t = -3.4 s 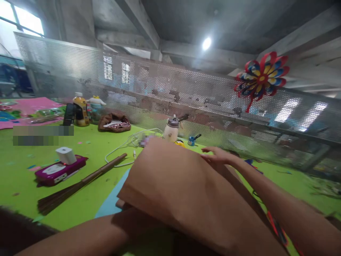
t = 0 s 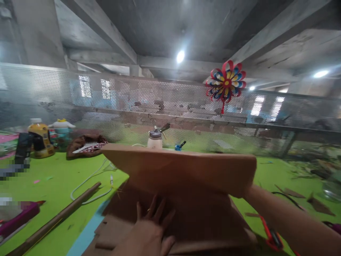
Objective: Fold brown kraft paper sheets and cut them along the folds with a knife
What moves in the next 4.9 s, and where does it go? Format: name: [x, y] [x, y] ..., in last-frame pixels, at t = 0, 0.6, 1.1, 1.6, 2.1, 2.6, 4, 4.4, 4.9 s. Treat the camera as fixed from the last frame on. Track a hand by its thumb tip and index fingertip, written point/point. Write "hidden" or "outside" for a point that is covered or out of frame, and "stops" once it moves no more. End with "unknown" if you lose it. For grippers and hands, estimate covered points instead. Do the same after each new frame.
large brown kraft paper sheets: [178, 192] [183, 186] [178, 190] [177, 192] [175, 196] [172, 192] [171, 184] [172, 182] [179, 191]
left hand: [171, 239]/[178, 211] [167, 227]/[175, 215] [172, 244]/[177, 213] [175, 241]/[178, 212] [179, 242]/[178, 213] [180, 238]/[179, 213] [173, 228]/[175, 208] [174, 230]/[175, 208] [151, 239]/[151, 205]

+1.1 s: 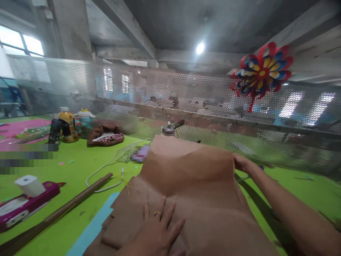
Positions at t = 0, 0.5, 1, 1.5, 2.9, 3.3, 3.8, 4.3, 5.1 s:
large brown kraft paper sheets: [189, 193] [187, 196] [186, 200] [182, 195] [182, 186] [183, 184] [190, 196] [191, 195] [186, 191]
left hand: outside/[187, 221] [183, 255]/[188, 221] outside/[187, 221] [190, 254]/[189, 222] [181, 237]/[184, 212] [182, 240]/[184, 213] [156, 245]/[159, 206] [158, 236]/[158, 207] outside/[195, 218]
right hand: [227, 146]/[227, 144] [184, 170]/[184, 158] [180, 161]/[181, 150] [187, 176]/[187, 169] outside/[215, 219] outside/[232, 222] outside/[233, 230] outside/[233, 231] outside/[213, 226]

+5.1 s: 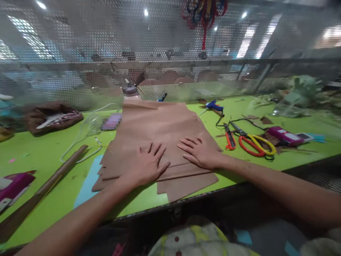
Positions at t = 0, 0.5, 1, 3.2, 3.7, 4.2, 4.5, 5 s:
large brown kraft paper sheets: [155, 134] [158, 136] [155, 130] [162, 133] [158, 133] [159, 134] stops
orange and black utility knife: [229, 138] [229, 138] [229, 136] [235, 153] stops
left hand: [168, 163]/[166, 147] [133, 170]/[138, 153] [167, 147]/[159, 151] [191, 155]/[186, 144] [189, 152]/[191, 145] stops
right hand: [185, 156]/[178, 146] [203, 155]/[195, 144] [232, 133]/[228, 134] [237, 157]/[228, 152] [239, 154]/[229, 151] [242, 157]/[232, 152] stops

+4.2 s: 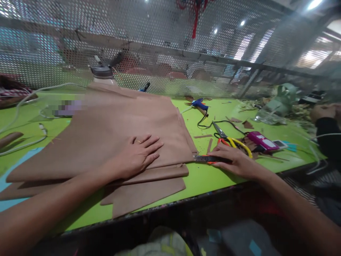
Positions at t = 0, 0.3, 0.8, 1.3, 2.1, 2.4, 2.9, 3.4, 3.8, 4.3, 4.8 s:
left hand: [158, 155]/[164, 144] [158, 155]/[164, 145] [158, 156]/[163, 145] [156, 157]/[162, 147] [154, 159]/[161, 148] [155, 158]/[162, 147] [156, 162]/[162, 150] [157, 161]/[163, 149] [157, 156]/[163, 146] stops

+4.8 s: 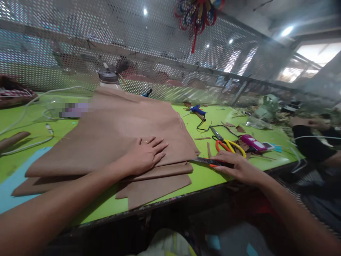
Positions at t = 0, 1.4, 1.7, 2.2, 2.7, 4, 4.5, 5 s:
orange and black utility knife: [212, 162] [210, 160] [210, 164] [204, 163] [199, 162] [184, 166] [182, 169] [181, 170]
right hand: [217, 168]/[209, 162] [211, 165]/[204, 159] [215, 170]/[208, 162] [207, 169]/[199, 163] [200, 169]/[194, 163] [187, 174]/[180, 168] [185, 176]/[179, 171] [184, 178]/[180, 174]

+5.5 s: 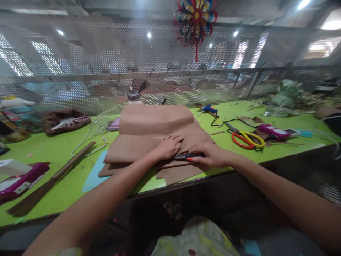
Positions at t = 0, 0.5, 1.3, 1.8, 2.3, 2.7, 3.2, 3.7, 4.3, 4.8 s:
orange and black utility knife: [190, 156] [190, 157] [188, 159] [179, 160] [178, 161] [172, 161] [166, 163] [163, 164] [163, 166] [155, 168]
left hand: [180, 144]/[183, 138] [171, 144]/[174, 145] [158, 154]/[165, 146] [158, 154]/[165, 146] [158, 153]/[164, 146] [157, 152]/[164, 146] [158, 153]/[164, 146] [158, 153]/[163, 145] [146, 154]/[151, 149] [146, 154]/[152, 149]
right hand: [191, 160]/[188, 159] [192, 161]/[185, 158] [190, 163]/[185, 160] [180, 165]/[176, 162] [180, 165]/[179, 164] [174, 166]/[168, 162] [167, 168]/[164, 166] [165, 169]/[160, 165] [164, 170]/[162, 166] [157, 172]/[153, 169]

